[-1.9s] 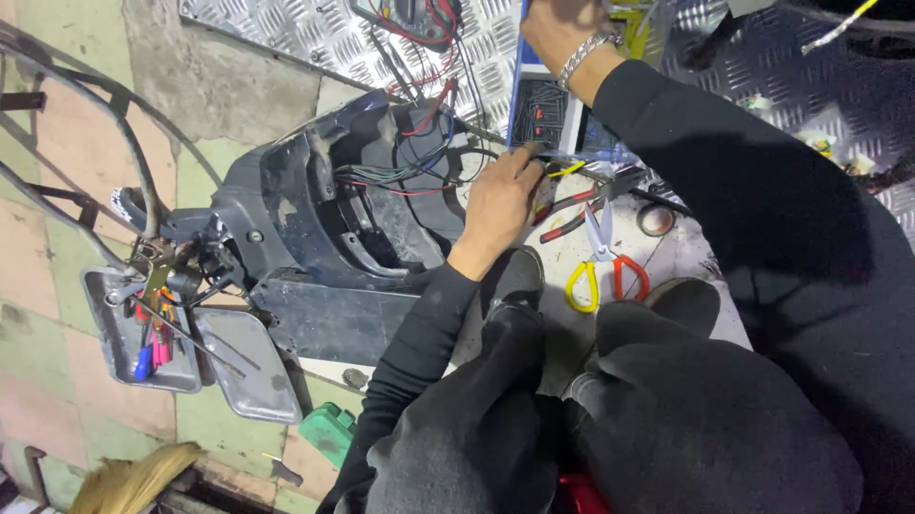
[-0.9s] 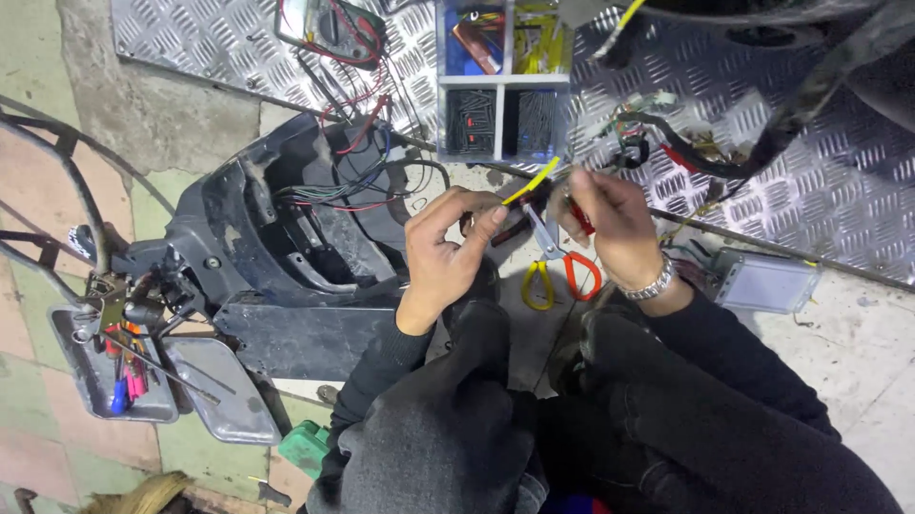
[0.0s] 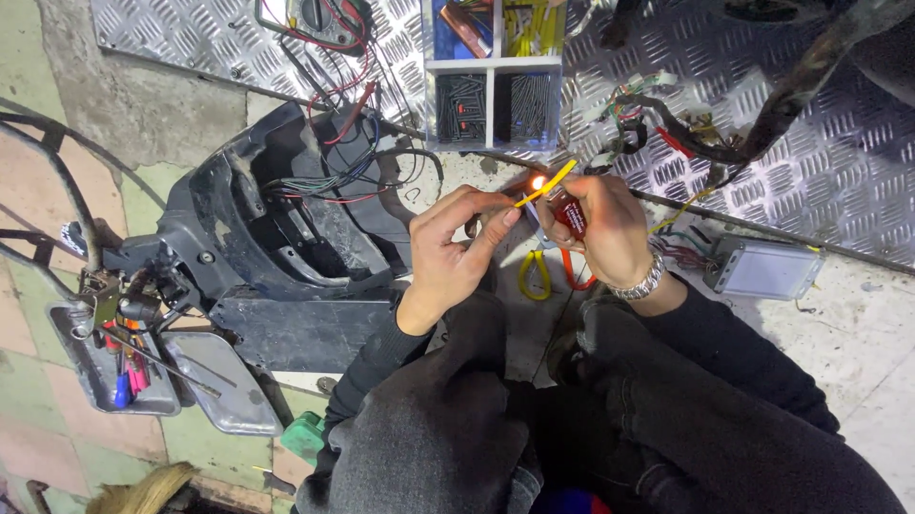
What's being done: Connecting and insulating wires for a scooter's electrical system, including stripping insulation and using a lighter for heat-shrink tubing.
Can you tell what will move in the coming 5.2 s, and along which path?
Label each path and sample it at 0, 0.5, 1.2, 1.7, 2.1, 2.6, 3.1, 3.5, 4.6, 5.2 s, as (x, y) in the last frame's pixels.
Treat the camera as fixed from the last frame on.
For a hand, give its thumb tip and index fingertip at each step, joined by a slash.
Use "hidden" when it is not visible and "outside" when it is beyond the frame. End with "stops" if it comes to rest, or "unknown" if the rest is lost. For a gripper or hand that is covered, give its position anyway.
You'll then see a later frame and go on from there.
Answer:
red lighter: (568, 214) (572, 216) (578, 213) (585, 211) (587, 208) (589, 208) (569, 224) (574, 223) (614, 211) (650, 186)
short yellow wire with ring terminal: (543, 190) (541, 184) (539, 186) (539, 191) (541, 200) (541, 197) (544, 194) (545, 188) (544, 185) (574, 188)
right hand: (572, 178)/(556, 223) (569, 179)/(551, 224) (578, 172)/(556, 217) (588, 172)/(559, 211) (596, 168)/(566, 208) (596, 165)/(572, 213) (565, 184)/(549, 220) (573, 180)/(550, 222) (615, 160)/(589, 160) (591, 176)/(600, 172)

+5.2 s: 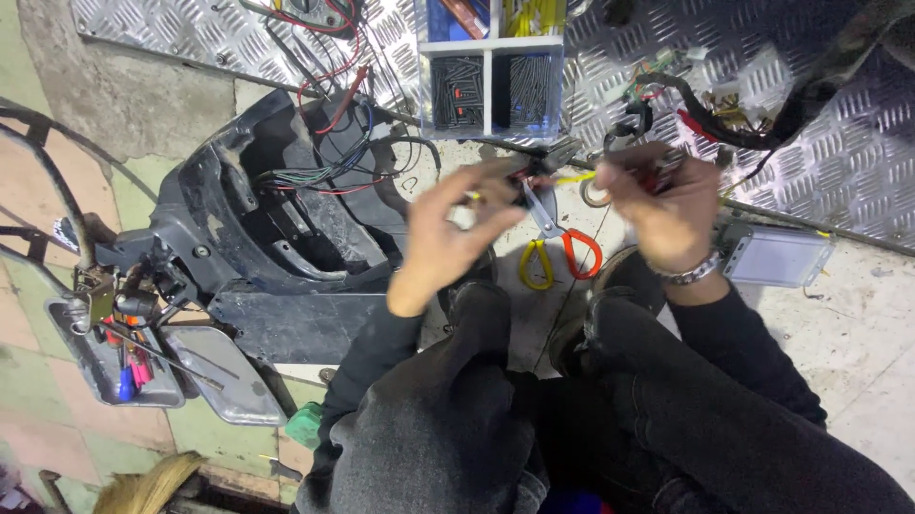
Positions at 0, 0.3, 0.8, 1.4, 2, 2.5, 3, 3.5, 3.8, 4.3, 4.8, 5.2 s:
red lighter: (655, 176) (604, 214) (593, 217) (619, 218) (613, 236) (612, 233) (612, 233) (614, 233) stops
short yellow wire with ring terminal: (576, 178) (549, 208) (531, 207) (566, 207) (558, 214) stops
yellow heat-shrink tube piece: hidden hidden hidden hidden (504, 173) (516, 175) (516, 178) (520, 179) (519, 179) (520, 181) (534, 187) (537, 192)
left hand: (525, 209)/(513, 183) (542, 195)/(535, 199) (509, 177)/(511, 191) (473, 190)/(492, 178) (488, 162)/(486, 147) (497, 162)/(497, 151) (501, 165)/(499, 152) (504, 165)/(499, 149) (506, 166)/(499, 150) (508, 166)/(502, 152) (522, 179)/(515, 165) (525, 182)/(518, 167)
right hand: (594, 166)/(603, 162) (561, 208)/(565, 206) (552, 212)/(554, 239) (580, 214)/(567, 217) (568, 224)/(562, 222) (569, 224)/(564, 229) (571, 224)/(564, 229) (573, 229)/(564, 233) (571, 231)/(562, 232) (575, 226)/(567, 227) stops

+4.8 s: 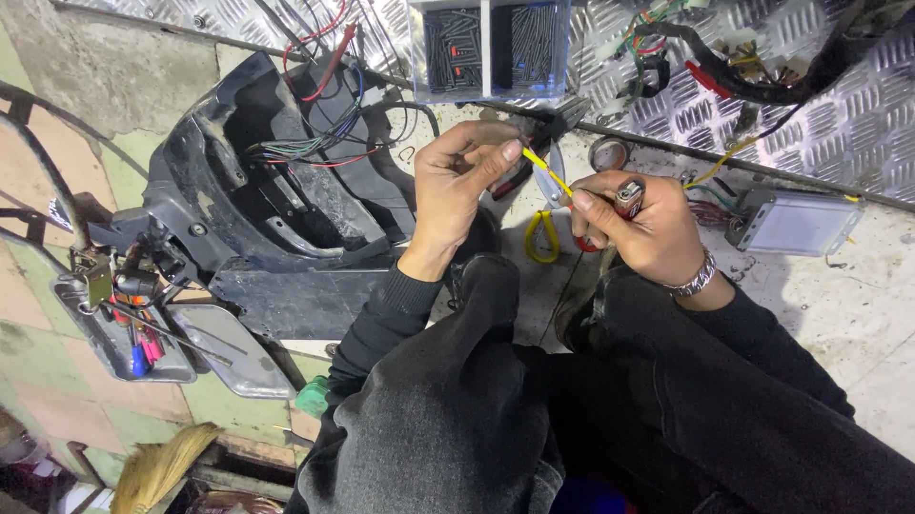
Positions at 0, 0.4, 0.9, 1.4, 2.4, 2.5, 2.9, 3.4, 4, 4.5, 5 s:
red lighter: (629, 197) (627, 202) (628, 209) (622, 210) (636, 203) (639, 195) (642, 198) (633, 259) (666, 242) (612, 236) (612, 224)
short yellow wire with ring terminal: (563, 186) (564, 188) (568, 190) (563, 190) (570, 185) (570, 184) (571, 194) (576, 201) (568, 203) (563, 208) (558, 209)
yellow heat-shrink tube piece: (533, 157) (536, 162) (541, 179) (546, 188) (542, 184) (542, 184) (549, 192) (567, 201) (573, 204) (566, 208) (562, 211)
left hand: (520, 148)/(512, 133) (523, 152)/(515, 135) (529, 174)/(521, 156) (539, 192)/(540, 181) (561, 193)/(555, 174) (562, 192)/(554, 172) (570, 208)/(564, 188) (538, 204)/(540, 195) (519, 200)/(513, 192) (556, 209)/(549, 205) (546, 201)/(539, 194)
right hand: (578, 198)/(567, 197) (578, 199)/(571, 196) (579, 192)/(578, 193) (584, 192)/(582, 183) (591, 184)/(586, 191) (591, 188)/(584, 200) (591, 194)/(587, 216) (607, 229)/(598, 189) (598, 214)/(601, 215) (577, 213)/(581, 212) (577, 214)/(580, 218)

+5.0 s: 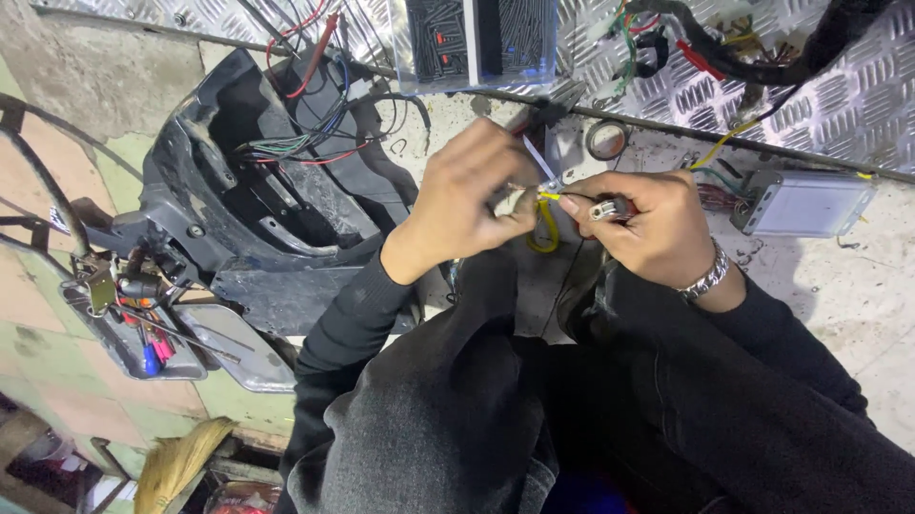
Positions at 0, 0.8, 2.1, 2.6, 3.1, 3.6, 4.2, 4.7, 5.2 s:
red lighter: (609, 210) (620, 187) (594, 136) stops
short yellow wire with ring terminal: (552, 196) (561, 194) (675, 231) outside hidden hidden hidden hidden hidden
left hand: (538, 187)/(532, 181) (550, 198)/(547, 187) (552, 35)/outside outside unknown
right hand: (572, 200)/(576, 205) (575, 194)/(579, 205) (683, 251)/(674, 228) outside unknown

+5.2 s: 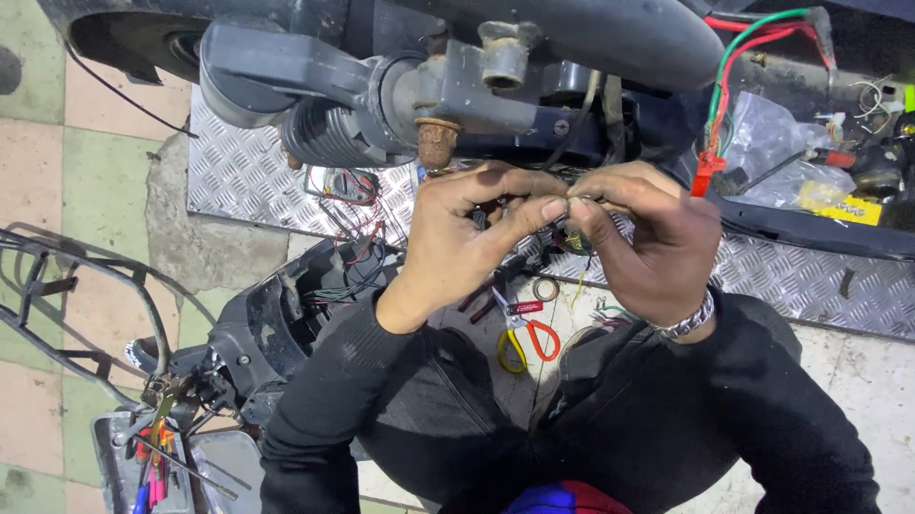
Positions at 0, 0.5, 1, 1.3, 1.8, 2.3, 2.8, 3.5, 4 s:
short yellow wire with ring terminal: (575, 198) (572, 198) (570, 203) (575, 210) (583, 220) (592, 230) hidden hidden (595, 262)
yellow heat-shrink tube piece: hidden hidden hidden hidden hidden (624, 233) hidden hidden (622, 269)
black cable with yellow and green leads: (555, 157) (555, 159) (550, 161) (546, 162) (540, 176) (530, 191) (524, 203) (542, 209) (549, 207)
left hand: (560, 216)/(557, 194) (550, 204)/(552, 191) (557, 215)/(556, 196) (553, 213)/(548, 195) (546, 223)/(562, 207) (525, 226)/(532, 254) (541, 256)/(546, 258) (552, 261)/(546, 249) (562, 273)/(562, 246)
right hand: (568, 208)/(581, 193) (569, 205)/(573, 195) (565, 205)/(576, 192) (565, 200)/(572, 195) (580, 205)/(568, 213) (576, 220)/(579, 220) (564, 250)/(557, 251) (560, 252)/(562, 259) (581, 256)/(568, 258)

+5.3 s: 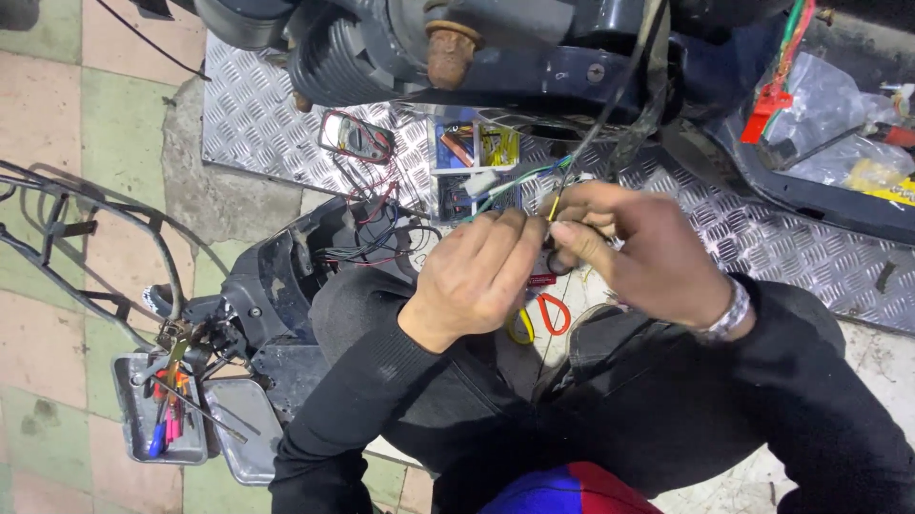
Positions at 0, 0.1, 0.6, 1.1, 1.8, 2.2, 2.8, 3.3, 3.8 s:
black cable with yellow and green leads: (568, 167) (569, 166) (561, 158) (570, 160) (568, 156) (560, 157) stops
left hand: (529, 240)/(542, 212) (530, 239)/(544, 212) (523, 227)/(533, 204) (526, 219)/(554, 188) (550, 251)/(566, 212) (540, 236)/(536, 205) (538, 208)/(532, 214) (534, 231)/(523, 188) (533, 233)/(540, 202)
right hand: (563, 231)/(547, 218) (560, 218)/(550, 219) (556, 202)/(561, 216) (568, 202)/(564, 228) (582, 192)/(564, 230) (566, 211)/(540, 216) (562, 205)/(538, 200) (562, 210)/(551, 207) (563, 217)/(544, 218)

